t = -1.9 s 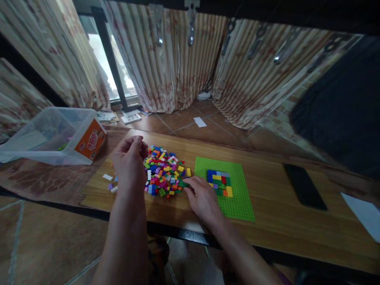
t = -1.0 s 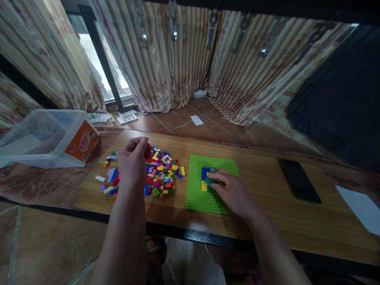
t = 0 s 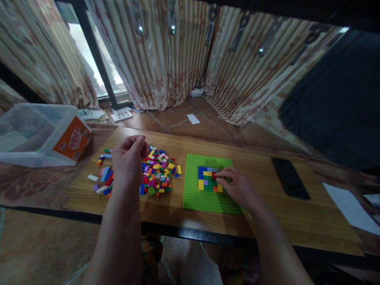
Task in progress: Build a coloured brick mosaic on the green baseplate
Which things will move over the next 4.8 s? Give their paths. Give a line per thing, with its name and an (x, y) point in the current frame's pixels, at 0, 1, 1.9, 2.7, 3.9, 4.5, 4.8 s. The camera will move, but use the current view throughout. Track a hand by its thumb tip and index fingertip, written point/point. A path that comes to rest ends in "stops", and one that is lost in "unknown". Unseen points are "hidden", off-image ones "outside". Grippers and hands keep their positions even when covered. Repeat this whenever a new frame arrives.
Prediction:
dark green brick: (215, 179) (223, 178) (219, 177) (219, 177) hidden hidden hidden
small dark brick: hidden hidden hidden (173, 181) (215, 179) (214, 178) (218, 175)
left hand: (147, 138)/(145, 142) (151, 140)/(150, 143) (147, 138)/(145, 142) (133, 137)/(133, 141) (147, 137)/(145, 140) (150, 138)/(150, 142) (151, 138)/(150, 142)
right hand: (217, 179)/(213, 178) (212, 180)/(222, 176) (226, 164)/(224, 169) (179, 183)/(174, 183) (217, 180)/(214, 180) (216, 180)/(213, 179) (218, 177)/(218, 176)

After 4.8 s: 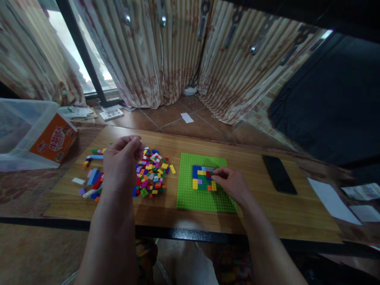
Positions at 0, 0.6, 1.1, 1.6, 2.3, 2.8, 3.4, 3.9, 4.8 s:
left hand: (142, 137)/(141, 141) (145, 140)/(143, 142) (156, 142)/(153, 145) (160, 143)/(158, 145) (196, 171)/(196, 167) (206, 177)/(204, 163) (218, 183)/(216, 164) (218, 183)/(221, 164) (215, 190)/(216, 173)
right hand: (212, 176)/(212, 175) (211, 177)/(210, 179) (211, 177)/(210, 179) (204, 180)/(211, 178) (214, 171)/(214, 178) (223, 167)/(219, 173) (222, 164)/(218, 167) (194, 166)/(197, 154) (187, 179)/(191, 167)

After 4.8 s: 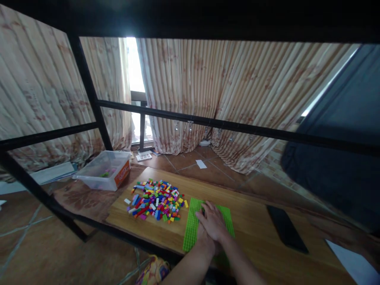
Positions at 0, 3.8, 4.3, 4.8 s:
green baseplate with brick mosaic: (209, 227) (212, 242) stops
left hand: (222, 230)/(223, 214) (228, 234)/(224, 218) (230, 235)/(222, 218) (227, 230)/(222, 215)
right hand: (198, 212)/(202, 205) (201, 207)/(199, 204) (197, 209)/(198, 206) (206, 207)/(204, 207)

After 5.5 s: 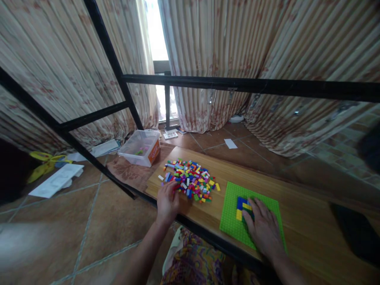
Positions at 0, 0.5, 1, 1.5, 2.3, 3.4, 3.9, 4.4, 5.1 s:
light blue brick piece: hidden hidden (171, 166) (173, 165) (219, 194) (236, 217) (253, 222) (250, 220) (214, 207)
small orange brick: hidden hidden hidden hidden (219, 197) (232, 219) hidden hidden hidden
left hand: (177, 191)/(179, 184) (177, 183)/(177, 177) (178, 181)/(178, 171) (179, 177)/(183, 166) (217, 195)/(217, 190) (236, 213)/(232, 215) (193, 178)/(190, 178) (184, 177)/(183, 172) (205, 194)/(202, 188)
right hand: (245, 214)/(249, 201) (245, 213)/(249, 201) (244, 213)/(249, 200) (244, 212)/(248, 200) (249, 209)/(250, 199) (239, 215)/(233, 214) (254, 221)/(248, 220) (249, 221)/(244, 219) (215, 210)/(214, 207)

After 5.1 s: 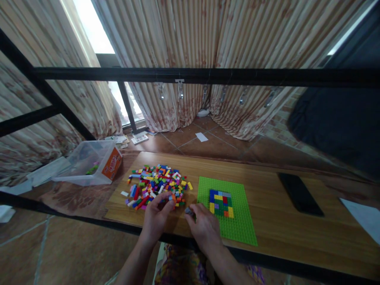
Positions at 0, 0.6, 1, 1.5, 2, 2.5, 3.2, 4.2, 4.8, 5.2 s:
light blue brick piece: (188, 211) (174, 206) hidden hidden hidden hidden hidden hidden hidden hidden
small orange brick: hidden (177, 205) (182, 199) (178, 191) (179, 195) (177, 202) hidden hidden hidden hidden
long red brick: hidden hidden hidden hidden (133, 204) (134, 200) (141, 191) hidden hidden hidden
light blue and green brick stack: hidden hidden hidden hidden hidden hidden (131, 177) (131, 177) (135, 175) (138, 173)
left hand: (175, 201)/(172, 195) (179, 209)/(177, 206) (150, 199)/(149, 196) (134, 195)/(135, 187) (132, 206)/(129, 196) (140, 196)/(135, 189) (140, 198)/(142, 193) (139, 199)/(140, 195) (138, 181)/(143, 174) (143, 178)/(152, 173)
right hand: (189, 214)/(188, 210) (177, 204)/(174, 204) (180, 201)/(179, 198) (179, 193)/(177, 189) (179, 196)/(178, 195) (179, 206)/(176, 204) (173, 204)/(171, 200) (172, 193)/(170, 190) (178, 196)/(175, 196) (180, 201)/(176, 202)

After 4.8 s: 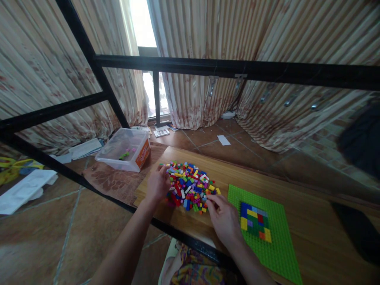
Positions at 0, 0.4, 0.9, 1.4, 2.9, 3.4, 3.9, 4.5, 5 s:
light blue and green brick stack: (168, 169) (171, 168) (174, 166) (198, 187) (190, 192) (190, 190) (196, 190) hidden hidden
left hand: (168, 175)/(172, 169) (170, 172)/(178, 168) (175, 171)/(176, 168) (202, 194)/(199, 189) (193, 195)/(192, 193) (192, 193)/(189, 192) (198, 194)/(199, 194) (198, 183)/(200, 193) (198, 184)/(200, 192)
right hand: (209, 201)/(204, 199) (212, 207)/(206, 206) (213, 204)/(206, 202) (202, 193)/(199, 188) (195, 190)/(191, 193) (199, 186)/(196, 183) (200, 186)/(193, 193) (200, 187)/(191, 188) (202, 186)/(194, 188)

